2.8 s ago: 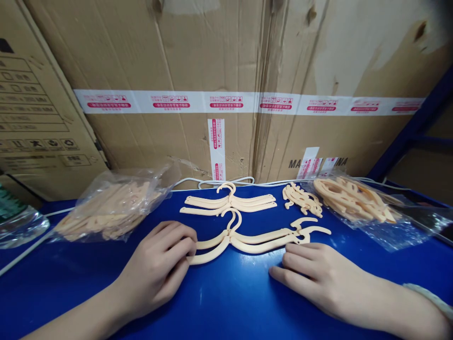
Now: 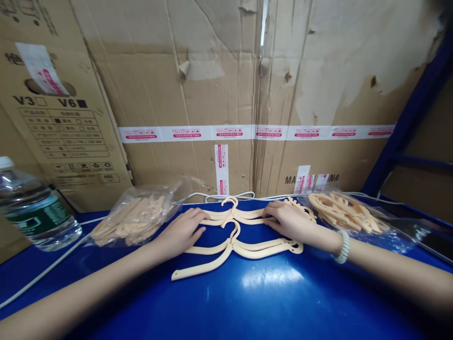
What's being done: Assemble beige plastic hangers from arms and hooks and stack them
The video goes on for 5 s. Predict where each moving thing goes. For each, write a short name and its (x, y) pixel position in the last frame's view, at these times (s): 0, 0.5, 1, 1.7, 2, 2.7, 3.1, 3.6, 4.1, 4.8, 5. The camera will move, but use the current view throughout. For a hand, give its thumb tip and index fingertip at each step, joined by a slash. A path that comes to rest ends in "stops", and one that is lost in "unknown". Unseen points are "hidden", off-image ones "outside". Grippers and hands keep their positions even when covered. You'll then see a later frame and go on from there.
beige plastic folding hanger: (233, 216) (233, 211) (249, 255) (234, 233) (231, 230) (230, 227) (230, 233) (231, 237) (233, 241) (234, 251) (234, 251)
small beige plastic hook piece: hidden hidden hidden hidden (311, 216) (294, 217) (297, 204) (302, 216) (300, 221) stops
left hand: (202, 226)/(210, 222) (203, 220)/(208, 222) (207, 288)/(209, 298) (204, 259)/(195, 267) (199, 256)/(188, 265) (197, 251)/(186, 261) (196, 251)/(186, 261) (196, 253)/(184, 261) (197, 254)/(184, 263) (197, 259)/(185, 268) (199, 261)/(186, 270)
right hand: (267, 219)/(265, 220) (269, 214)/(269, 216) (291, 259)/(294, 265) (306, 214)/(304, 213) (302, 221)/(304, 215) (301, 212)/(302, 219) (298, 219)/(296, 219) (294, 228)/(299, 230) (291, 235)/(290, 237) (288, 239)/(296, 247) (289, 238)/(296, 247)

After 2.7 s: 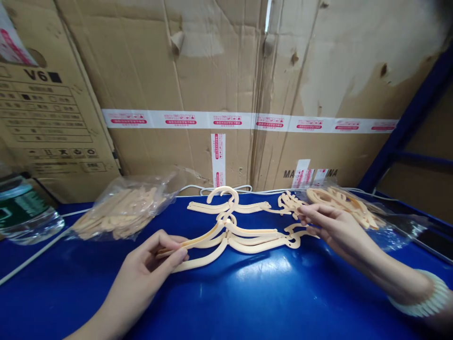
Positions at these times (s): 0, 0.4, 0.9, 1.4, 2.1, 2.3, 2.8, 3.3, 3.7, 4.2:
beige plastic folding hanger: (225, 222) (225, 228) (226, 232) (228, 237) (229, 247) (230, 247) (230, 234) (228, 254) (226, 244) (230, 245)
small beige plastic hook piece: (294, 212) (297, 199) (303, 211) (301, 216) (297, 220) (299, 218) (309, 208) (302, 222) (300, 243) (301, 240)
left hand: (189, 247)/(177, 257) (188, 247)/(177, 257) (188, 249)/(175, 257) (189, 250)/(174, 260) (188, 256)/(175, 264) (191, 258)/(177, 267) (192, 270)/(196, 266) (185, 268)/(186, 276) (185, 265)/(194, 260) (182, 271)/(195, 264)
right hand: (301, 207)/(301, 214) (297, 214)/(295, 214) (294, 223)/(297, 226) (290, 231)/(288, 233) (288, 235)/(294, 243) (289, 234)/(294, 242) (298, 217)/(295, 221) (302, 218)/(307, 222) (301, 238)/(306, 242) (304, 226)/(300, 230)

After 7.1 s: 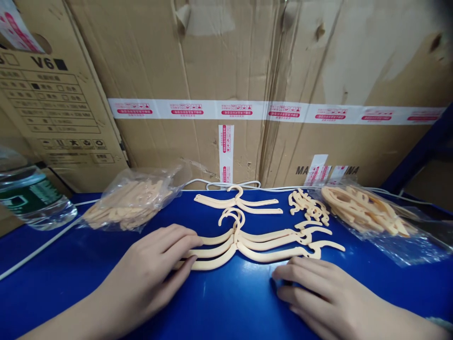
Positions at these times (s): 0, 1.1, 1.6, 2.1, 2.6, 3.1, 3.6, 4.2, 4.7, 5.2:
beige plastic folding hanger: (236, 204) (238, 204) (237, 203) (236, 202) (235, 208) (238, 197) (238, 235) (235, 240) stops
small beige plastic hook piece: hidden hidden (293, 197) (294, 191) (298, 218) (305, 222) (317, 202) (316, 219) stops
left hand: (190, 254)/(204, 249) (212, 211)/(223, 206) (215, 204)/(220, 207) (220, 200)/(222, 204) (215, 218)/(214, 221) (216, 203)/(216, 206) (206, 247)/(217, 246) (203, 247)/(216, 245) stops
right hand: (296, 298)/(277, 300) (306, 210)/(292, 209) (291, 208)/(291, 218) (307, 190)/(301, 190) (316, 215)/(306, 206) (328, 220)/(310, 228) (308, 230)/(306, 229) (303, 229)/(307, 234) (306, 236)/(311, 240) (302, 239)/(306, 240)

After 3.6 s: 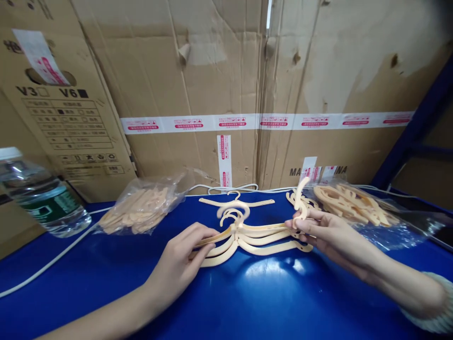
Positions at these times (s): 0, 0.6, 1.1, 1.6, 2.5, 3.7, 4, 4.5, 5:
beige plastic folding hanger: (237, 229) (235, 233) (236, 233) (236, 235) (233, 217) (236, 241) stops
small beige plastic hook piece: (300, 197) (301, 211) (300, 212) (300, 210) (313, 203) (307, 241) (303, 235) (303, 236) (306, 233)
left hand: (210, 242)/(220, 241) (208, 242)/(219, 240) (208, 243)/(219, 241) (208, 245)/(220, 243) (212, 245)/(217, 240) (198, 256)/(209, 258) (201, 246)/(208, 249) (210, 252)/(215, 258) (209, 255)/(212, 269)
right hand: (295, 222)/(295, 222) (292, 221)/(297, 227) (294, 227)/(300, 231) (291, 229)/(296, 232) (298, 213)/(297, 214) (310, 239)/(311, 243) (308, 231)/(308, 235) (307, 232)/(304, 242) (284, 286)/(277, 294)

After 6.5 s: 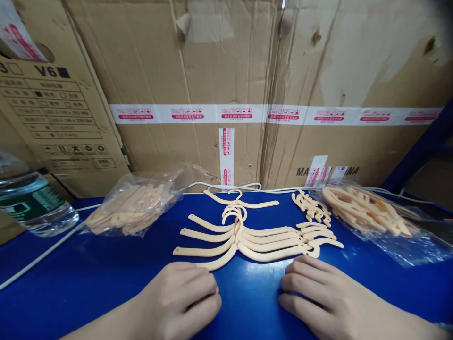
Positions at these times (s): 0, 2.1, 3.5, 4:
beige plastic folding hanger: (238, 201) (238, 201) (259, 198) (242, 237)
left hand: (217, 293)/(216, 309) (219, 305)/(233, 311) (197, 272)/(221, 264) (208, 268)/(226, 252)

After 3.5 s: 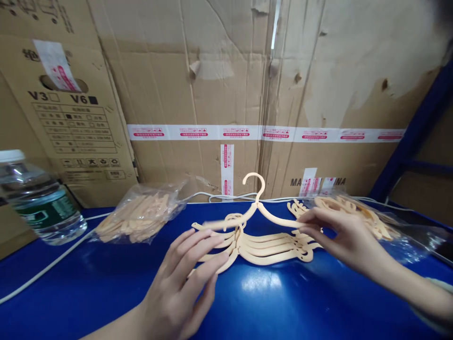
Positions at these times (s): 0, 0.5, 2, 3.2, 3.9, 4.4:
beige plastic folding hanger: (257, 204) (243, 238) (237, 237) (247, 258) (241, 233) (246, 246)
small beige plastic hook piece: hidden hidden (298, 212) (301, 219) (316, 214) (329, 211)
left hand: (205, 268)/(227, 259) (214, 266)/(229, 251) (212, 262)/(225, 250) (213, 266)/(228, 257) (211, 265)/(224, 250) (207, 263)/(218, 260)
right hand: (301, 225)/(301, 228) (292, 254)/(293, 259) (315, 212)/(305, 211) (298, 235)/(296, 240) (300, 232)/(306, 238) (324, 211)/(327, 217)

